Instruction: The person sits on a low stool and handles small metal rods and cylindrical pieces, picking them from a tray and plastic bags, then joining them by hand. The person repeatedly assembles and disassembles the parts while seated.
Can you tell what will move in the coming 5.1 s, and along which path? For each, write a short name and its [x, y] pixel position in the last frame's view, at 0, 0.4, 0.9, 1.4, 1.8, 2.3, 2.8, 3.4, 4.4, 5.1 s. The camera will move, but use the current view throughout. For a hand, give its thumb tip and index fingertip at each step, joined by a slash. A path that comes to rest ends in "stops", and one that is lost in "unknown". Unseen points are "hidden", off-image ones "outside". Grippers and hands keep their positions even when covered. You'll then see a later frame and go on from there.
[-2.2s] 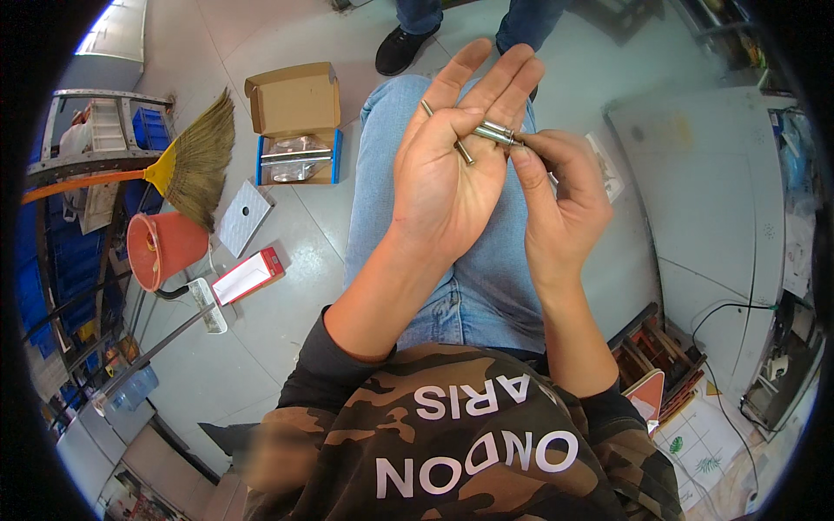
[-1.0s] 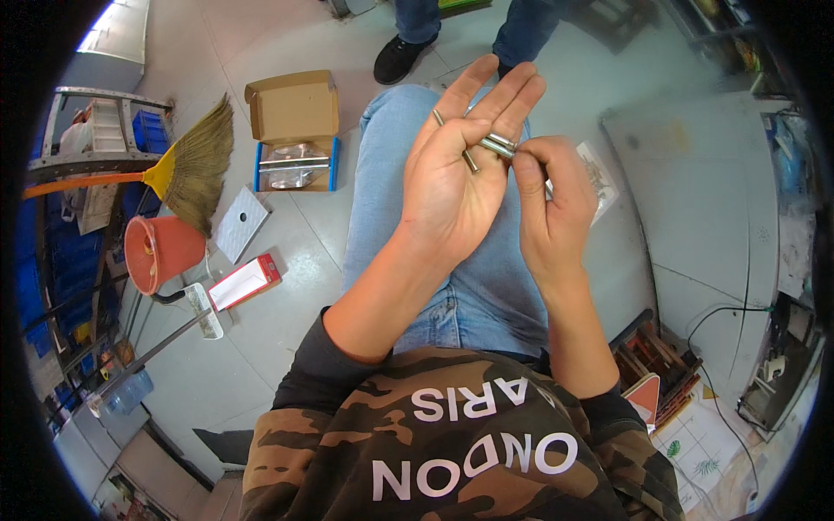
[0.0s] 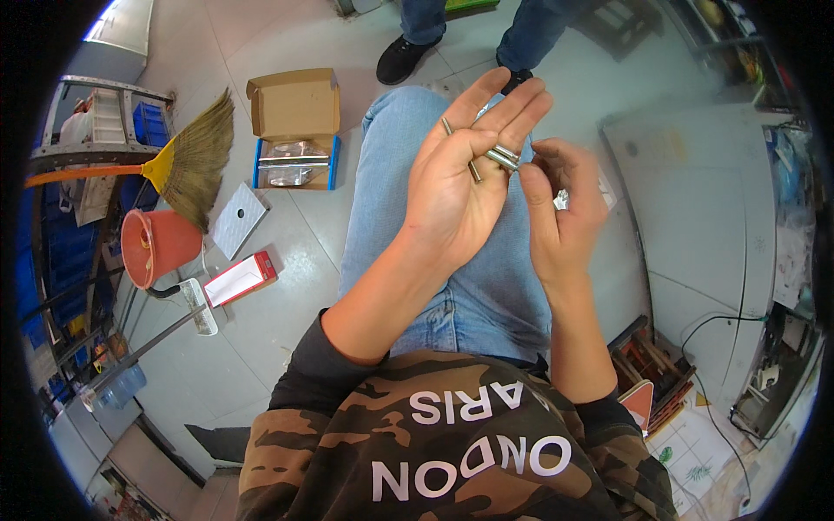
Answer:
long metal bolt: [461, 148] [469, 152] outside [370, 5] [422, 78] [427, 117] [430, 128] [449, 149] [465, 136] [469, 141]
short metal sleeve: [502, 160] [506, 163] [410, 42] [426, 29] [444, 90] [449, 115] [464, 137] [478, 160] [474, 150] hidden
thin metal screw: hidden hidden hidden hidden [492, 78] [495, 83] [498, 89] [501, 133] [495, 139] [514, 131]
left hand: [493, 131]/[504, 74] [500, 138]/[515, 77] [429, 11]/outside outside [450, 46]/[492, 37] [441, 89]/[489, 88] [445, 96]/[508, 90] [484, 133]/[532, 92] [492, 129]/[511, 155] [494, 127]/[518, 145]
right hand: [523, 164]/[532, 159] [525, 161]/[527, 161] [530, 158]/[529, 140] [495, 91]/[502, 37] [501, 98]/[496, 78] [477, 162]/[462, 144] [517, 112]/[510, 92] [532, 122]/[520, 105] [531, 141]/[525, 125] [521, 147]/[522, 117]

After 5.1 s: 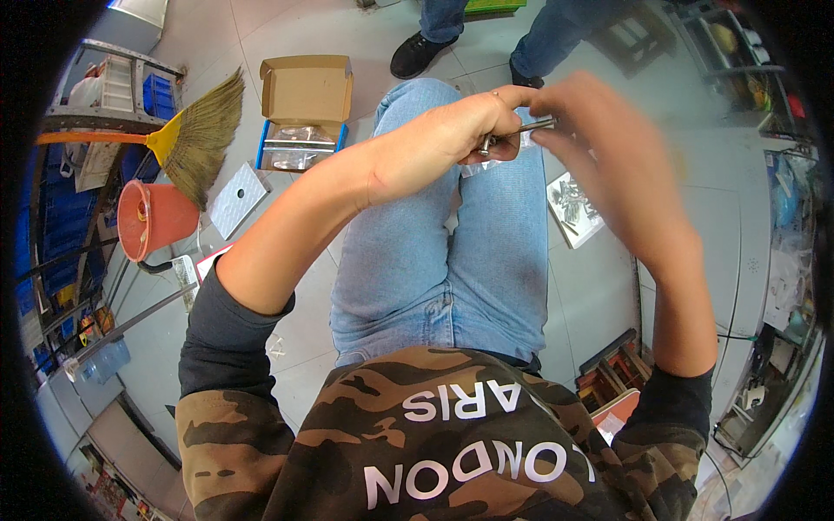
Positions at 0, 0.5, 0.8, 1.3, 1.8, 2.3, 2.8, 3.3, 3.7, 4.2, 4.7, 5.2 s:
long metal bolt: [490, 130] [493, 136] [490, 141] [512, 133] [483, 121] [481, 152] [500, 159] [506, 166] [501, 155] [499, 157] [455, 152] [459, 146]
short metal sleeve: hidden hidden hidden hidden hidden [492, 167] [499, 175] [503, 180] [502, 176] [512, 179] [490, 160] [490, 152]
thin metal screw: [534, 125] [532, 137] [531, 139] [567, 97] [544, 141] [523, 158] [518, 163] [519, 174] [521, 169] [543, 175] [569, 177] [558, 201]
left hand: [516, 118]/[534, 140] [508, 131]/[512, 160] [511, 135]/[504, 164] [511, 96]/[557, 125] [512, 148]/[519, 98] [513, 170]/[525, 153] [524, 196]/[537, 174] [519, 198]/[536, 192] [516, 194]/[530, 180] [524, 196]/[541, 191] [497, 141]/[537, 144] [486, 127]/[516, 136]
right hand: [539, 141]/[543, 112] [543, 151]/[549, 130] [540, 155]/[535, 120] [575, 121]/[579, 98] [572, 140]/[572, 123] [546, 144]/[545, 139] [535, 152]/[535, 144] [527, 175]/[531, 166] [533, 169]/[539, 160] [570, 176]/[577, 167] [598, 174]/[594, 155] [590, 183]/[574, 179]

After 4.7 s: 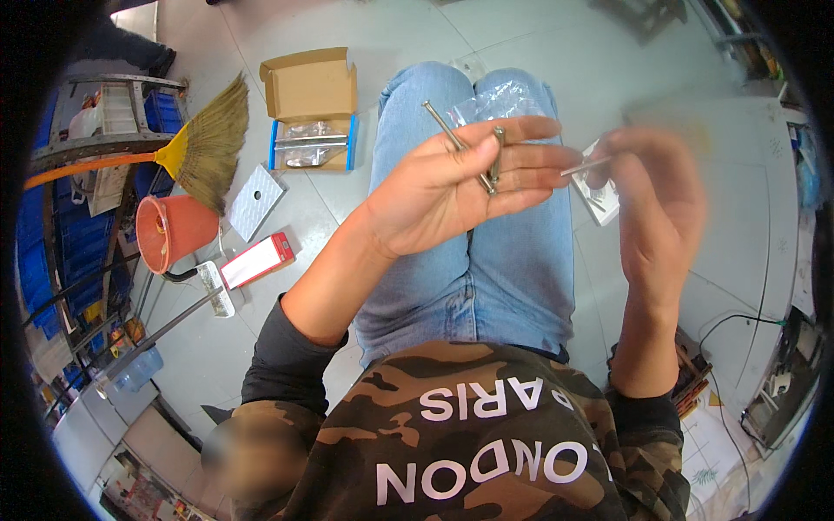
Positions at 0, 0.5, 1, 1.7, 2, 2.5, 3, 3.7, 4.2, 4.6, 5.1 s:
long metal bolt: [457, 145] [461, 137] [475, 152] [498, 141] [517, 152] [525, 157] [539, 168] [534, 171] [530, 175] [548, 182] [541, 192]
short metal sleeve: [496, 150] [496, 141] [529, 151] [555, 163] [551, 161] [532, 166] [541, 189] [535, 196] [538, 205] [549, 208] [553, 211]
thin metal screw: [586, 165] [577, 191] hidden hidden hidden hidden hidden hidden hidden hidden hidden
left hand: [501, 129]/[549, 126] [489, 114]/[523, 121] [538, 157]/[564, 135] [513, 162]/[527, 148] [513, 158]/[536, 141] [520, 167]/[527, 149] [529, 188]/[536, 172] [529, 193]/[544, 180] [527, 195]/[542, 192] [534, 198]/[544, 197] [538, 201]/[553, 211]
right hand: [619, 160]/[613, 138] [612, 170]/[594, 165] [533, 189]/[534, 167] [550, 178]/[551, 162] [548, 180]/[539, 169] [532, 189]/[535, 186] [534, 211]/[540, 204] [535, 217]/[543, 213] [538, 221]/[548, 202] [559, 206]/[555, 198] [566, 193]/[560, 193]

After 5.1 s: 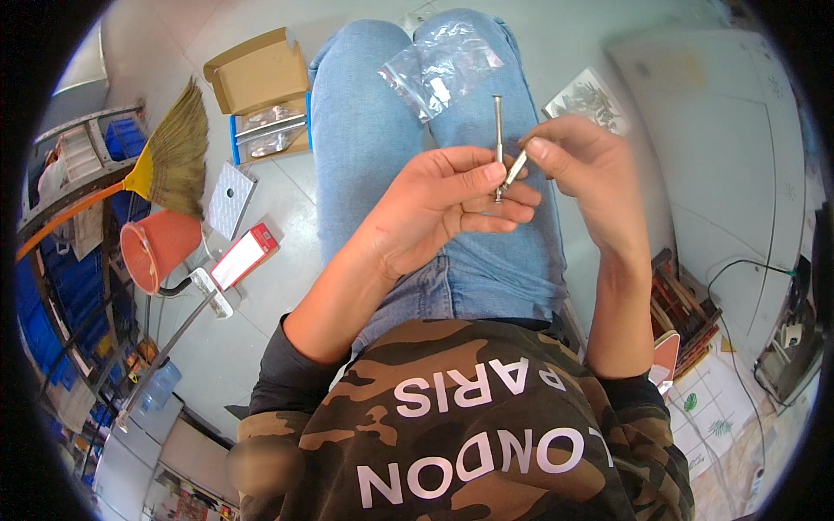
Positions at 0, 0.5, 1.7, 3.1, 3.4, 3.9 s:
long metal bolt: [499, 146] [339, 96] outside [474, 69] [433, 67] [427, 61]
short metal sleeve: [516, 167] [359, 107] outside hidden hidden hidden
left hand: [495, 158]/[519, 167] [363, 110]/[376, 105] outside [486, 94]/[497, 79] [454, 94]/[461, 81] [451, 84]/[456, 72]
right hand: [529, 144]/[523, 144] [545, 86]/[547, 78] [505, 56]/[511, 59] [515, 85]/[492, 104] [478, 93]/[466, 111] [480, 81]/[462, 104]

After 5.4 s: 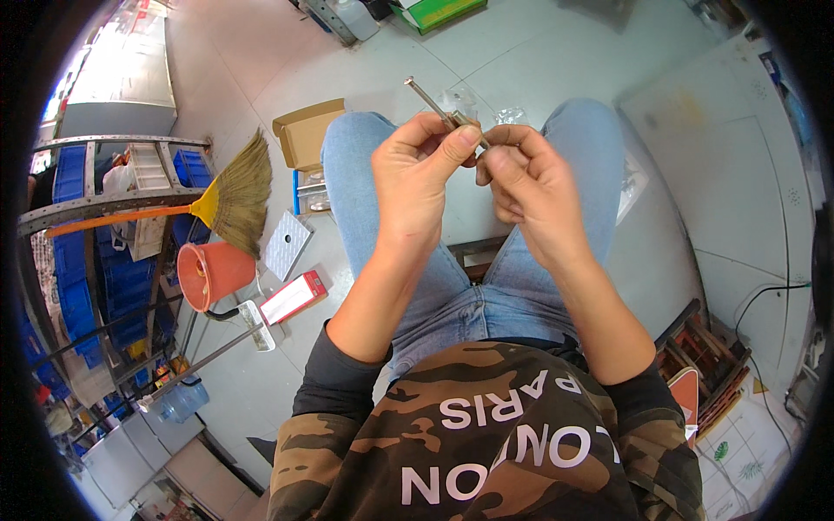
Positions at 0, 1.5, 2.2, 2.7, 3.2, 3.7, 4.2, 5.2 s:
long metal bolt: [434, 106] [416, 84] [392, 16] [393, 18] [462, 88] [537, 86] [538, 118] [559, 110]
short metal sleeve: [464, 125] [457, 103] [409, 34] [399, 32] [491, 67] [547, 98] hidden hidden
left hand: [473, 129]/[468, 127] [452, 102]/[450, 99] [406, 27]/[409, 31] [403, 22]/[393, 37] [470, 91]/[462, 98] [545, 93]/[548, 100] [542, 124]/[542, 128] [564, 116]/[564, 124]
right hand: [497, 142]/[484, 150] [534, 137]/[522, 135] [620, 109]/[623, 108] [560, 132]/[561, 130] [554, 143]/[557, 142] [558, 141]/[562, 140] [549, 127]/[544, 129] [590, 165]/[596, 167]

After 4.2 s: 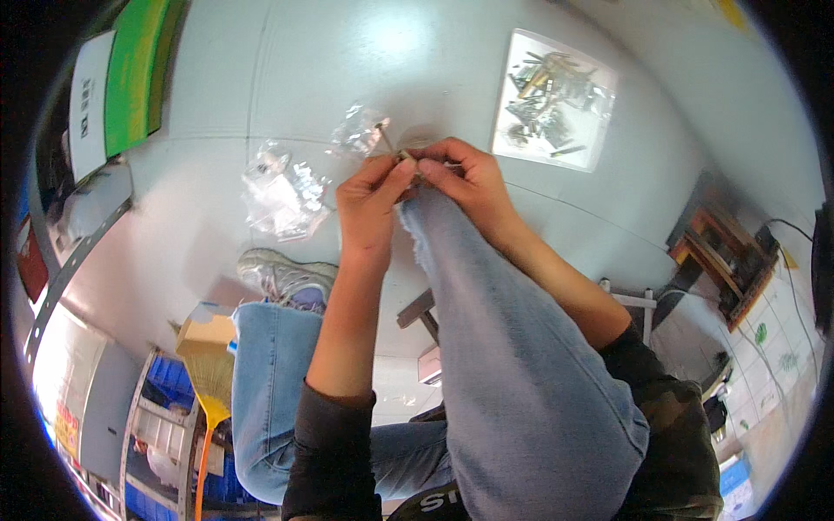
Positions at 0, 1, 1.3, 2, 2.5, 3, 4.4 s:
long metal bolt: [391, 145] [420, 126] [413, 124] [483, 97] [531, 118] [533, 127] [403, 151]
gray metal tube: hidden [514, 83] [519, 83] [539, 131] [567, 149] [564, 154] hidden
left hand: [405, 162]/[411, 156] [438, 146]/[446, 140] [429, 152]/[437, 140] [512, 138]/[515, 125] [544, 155]/[544, 133] [537, 154]/[536, 134] [432, 174]/[430, 162]
right hand: [422, 163]/[416, 159] [515, 90]/[523, 85] [512, 88]/[518, 83] [537, 140]/[533, 123] [578, 161]/[580, 141] [577, 170]/[583, 150] [575, 135]/[571, 139]

